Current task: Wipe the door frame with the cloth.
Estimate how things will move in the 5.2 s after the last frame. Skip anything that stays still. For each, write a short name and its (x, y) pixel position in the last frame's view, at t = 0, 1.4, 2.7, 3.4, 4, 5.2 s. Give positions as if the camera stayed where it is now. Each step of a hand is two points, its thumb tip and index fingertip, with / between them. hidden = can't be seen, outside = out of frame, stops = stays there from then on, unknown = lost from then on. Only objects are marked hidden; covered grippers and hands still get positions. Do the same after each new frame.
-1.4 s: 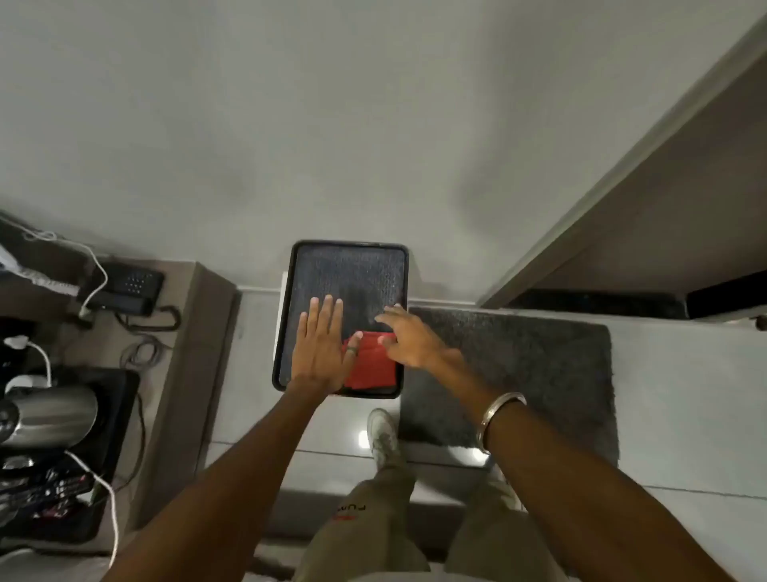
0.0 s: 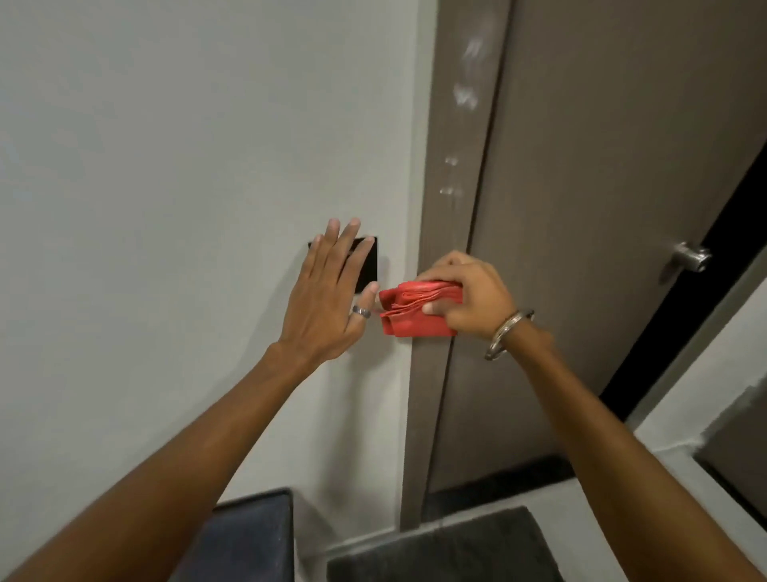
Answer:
red folded cloth: (421, 308) (481, 6) outside outside hidden hidden
left hand: (369, 280)/(360, 234) (400, 16)/outside outside outside unknown
right hand: (428, 311)/(415, 283) (435, 41)/outside outside outside unknown

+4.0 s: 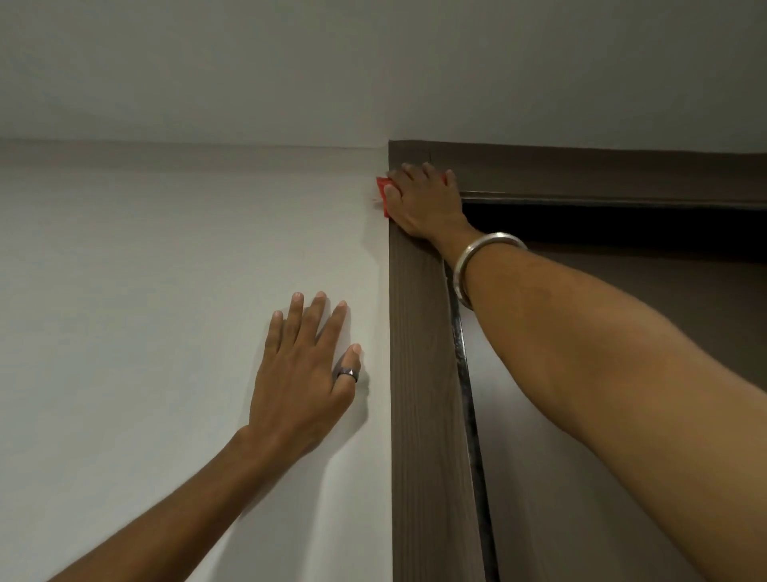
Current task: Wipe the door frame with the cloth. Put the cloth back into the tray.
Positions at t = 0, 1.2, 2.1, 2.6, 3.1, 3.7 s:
red folded cloth: (405, 196) (418, 245) outside outside hidden hidden
left hand: (354, 348)/(336, 294) (363, 363)/(349, 308) outside outside outside unknown
right hand: (393, 191)/(398, 179) (390, 248)/(397, 223) outside outside unknown

